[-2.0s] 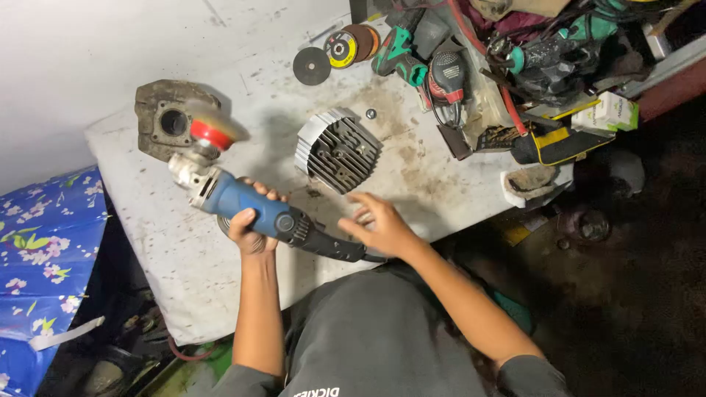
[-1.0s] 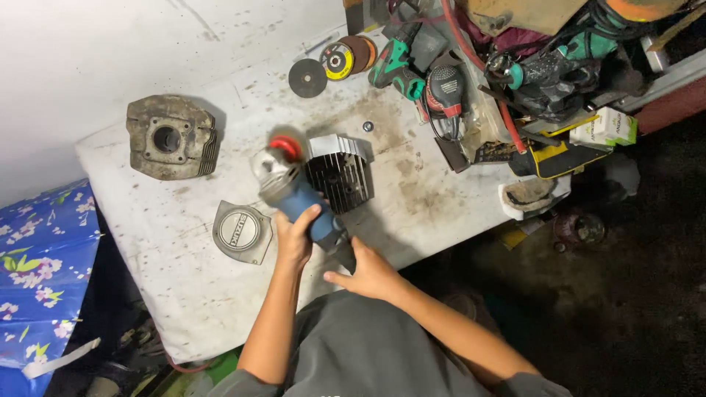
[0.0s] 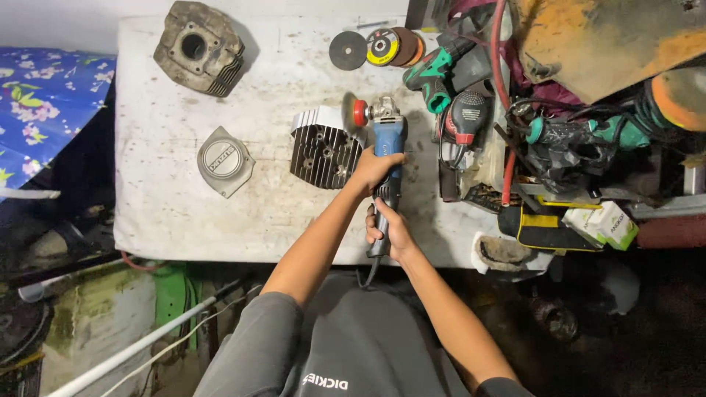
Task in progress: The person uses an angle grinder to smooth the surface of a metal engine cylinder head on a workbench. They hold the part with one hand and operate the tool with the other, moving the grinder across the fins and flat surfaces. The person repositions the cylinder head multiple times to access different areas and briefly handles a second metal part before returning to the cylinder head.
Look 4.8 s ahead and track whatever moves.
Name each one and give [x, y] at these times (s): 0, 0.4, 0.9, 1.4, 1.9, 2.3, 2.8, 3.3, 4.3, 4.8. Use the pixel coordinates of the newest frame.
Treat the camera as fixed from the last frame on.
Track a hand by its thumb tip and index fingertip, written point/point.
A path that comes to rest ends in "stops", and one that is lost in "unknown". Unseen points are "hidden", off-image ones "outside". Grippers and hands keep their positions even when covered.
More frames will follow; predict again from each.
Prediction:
left hand: [408, 161]/[394, 155] [411, 158]/[396, 153] [401, 160]/[387, 155] [401, 166]/[389, 158] [402, 169]/[390, 162] [400, 172]/[389, 164] [401, 174]/[389, 166] [406, 162]/[395, 155] [400, 164]/[388, 156] [401, 167]/[388, 159]
right hand: [376, 199]/[367, 211] [373, 202]/[370, 211] [370, 211]/[369, 215] [368, 215]/[369, 219] [370, 220]/[371, 223] [368, 223]/[371, 229] [367, 225]/[369, 232] [369, 212]/[368, 217] [367, 218]/[369, 223] [366, 221]/[368, 225]

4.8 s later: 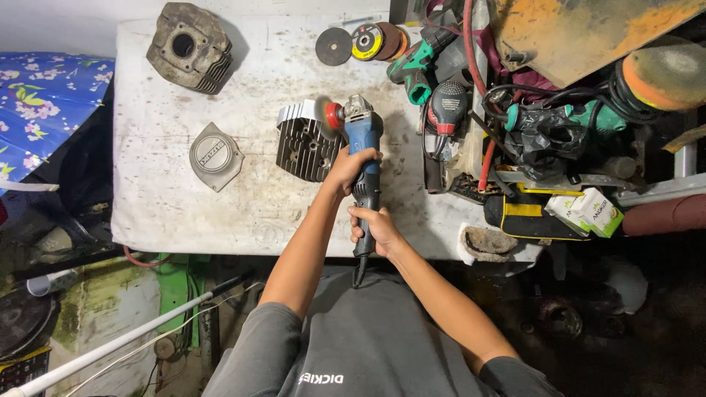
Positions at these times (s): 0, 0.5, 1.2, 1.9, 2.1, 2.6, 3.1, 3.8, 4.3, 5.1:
blue angle grinder: [363, 144] [362, 146] [365, 141] [366, 135] [366, 134] [362, 135] [362, 142] [360, 144] [318, 151] [301, 145]
left hand: [382, 157]/[372, 150] [381, 157]/[372, 151] [384, 154]/[375, 148] [387, 147]/[376, 141] [386, 145]/[375, 140] [383, 145]/[372, 140] [382, 153]/[369, 148] [380, 156]/[368, 150] [310, 118]/[318, 124] [313, 137]/[315, 139]
right hand: [347, 210]/[349, 214] [345, 211]/[349, 216] [347, 208]/[351, 211] [349, 199]/[352, 202] [349, 198]/[353, 202] [348, 199]/[352, 203] [346, 208]/[349, 210] [345, 210]/[348, 212] [343, 216]/[358, 205] [284, 203]/[299, 207]

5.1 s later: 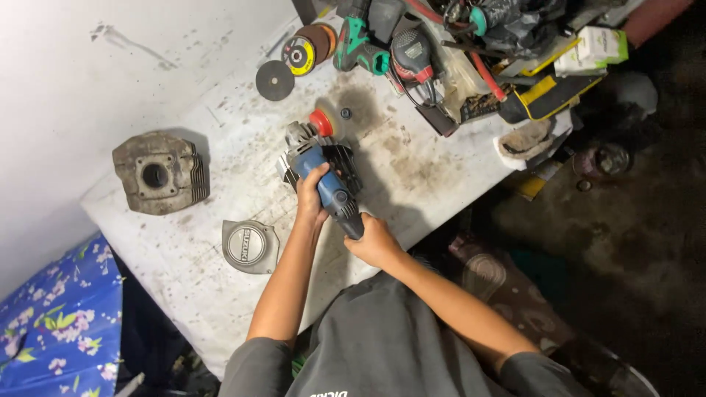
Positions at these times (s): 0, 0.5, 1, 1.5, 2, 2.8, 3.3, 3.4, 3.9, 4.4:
blue angle grinder: [322, 180] [320, 179] [319, 180] [320, 180] [317, 172] [320, 177] [321, 181] [319, 182] [321, 181] [308, 178]
left hand: [328, 165]/[327, 166] [328, 163]/[326, 166] [326, 165]/[327, 167] [328, 167]/[327, 168] [327, 159]/[326, 161] [329, 164]/[327, 166] [330, 168]/[328, 170] [331, 168]/[329, 170] [332, 168]/[330, 169] [315, 166]/[312, 159]
right hand: [347, 237]/[360, 230] [336, 241]/[349, 232] [340, 240]/[349, 236] [338, 244]/[347, 240] [338, 238]/[348, 232] [340, 243]/[347, 239] [343, 247]/[350, 242] [342, 247]/[350, 242] [343, 247]/[350, 242] [329, 245]/[356, 210]

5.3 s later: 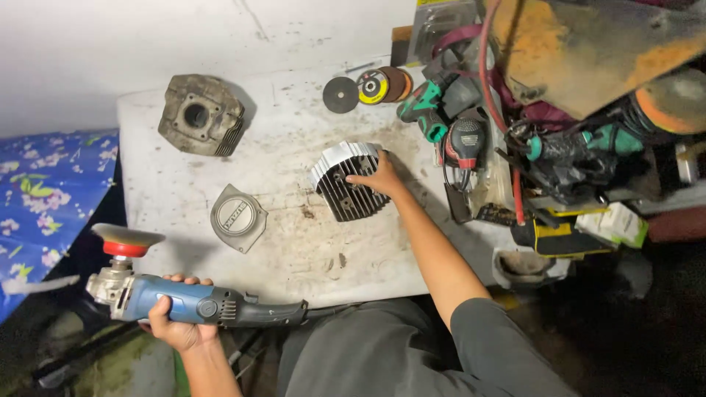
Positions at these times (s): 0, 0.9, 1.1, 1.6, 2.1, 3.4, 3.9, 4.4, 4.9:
blue angle grinder: [185, 302] [339, 213] [376, 198] [389, 190] [386, 191] [382, 201] stops
finned cylinder head with polished edge: [350, 181] [331, 204] stops
left hand: [165, 301]/[168, 281] [355, 215]/[333, 206] [399, 203]/[381, 195] [410, 202]/[393, 196] [407, 203]/[389, 197] [403, 215]/[386, 205] stops
right hand: [348, 178]/[381, 147] [353, 269]/[368, 284] [375, 252]/[380, 262] [383, 256]/[386, 256] [382, 259]/[384, 261] [381, 271]/[384, 269] stops

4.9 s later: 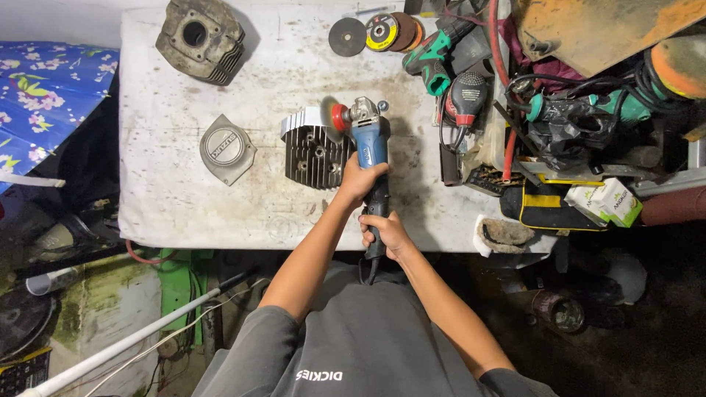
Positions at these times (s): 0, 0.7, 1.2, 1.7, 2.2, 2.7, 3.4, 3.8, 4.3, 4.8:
blue angle grinder: [372, 151] [372, 153] [371, 154] [371, 156] [392, 140] [379, 149] [371, 155] [371, 154] [373, 150] [368, 158]
left hand: [389, 168]/[375, 160] [389, 171]/[376, 162] [390, 173]/[376, 163] [390, 175]/[376, 165] [411, 160]/[392, 141] [400, 169]/[381, 153] [389, 172]/[373, 162] [389, 172]/[374, 162] [390, 169]/[375, 156] [386, 176]/[370, 163]
right hand: [359, 219]/[362, 221] [359, 221]/[362, 223] [358, 223]/[362, 225] [358, 224]/[362, 229] [373, 213]/[376, 214] [365, 220]/[367, 221] [359, 225]/[361, 222] [359, 224]/[361, 222] [359, 222]/[361, 221] [354, 227]/[354, 225]

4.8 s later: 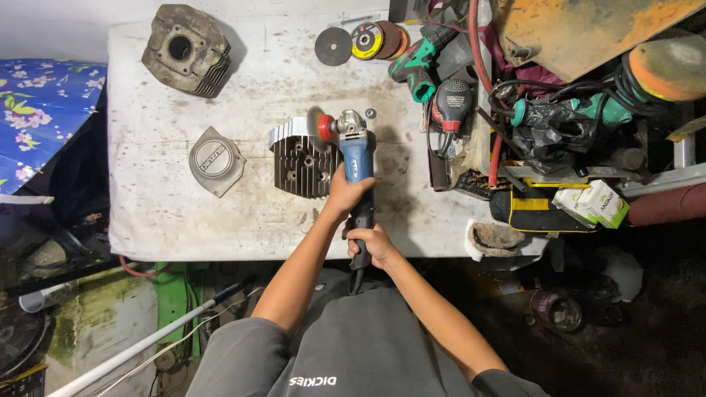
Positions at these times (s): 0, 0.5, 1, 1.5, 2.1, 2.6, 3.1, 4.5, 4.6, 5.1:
blue angle grinder: [357, 164] [361, 168] [362, 168] [361, 170] [361, 170] [378, 150] [362, 166] [361, 168] [360, 166] [364, 148]
left hand: [376, 182]/[360, 170] [379, 187]/[364, 174] [379, 186]/[364, 173] [378, 188]/[364, 176] [378, 189]/[364, 177] [398, 172]/[379, 151] [379, 186]/[363, 172] [380, 185]/[366, 174] [379, 185]/[364, 173] [384, 165]/[369, 155]
right hand: [345, 234]/[345, 232] [346, 237]/[346, 232] [349, 239]/[349, 235] [347, 240]/[347, 236] [348, 240]/[347, 237] [358, 226]/[357, 221] [351, 238]/[349, 234] [351, 238]/[353, 236] [351, 238]/[352, 235] [353, 218]/[356, 218]

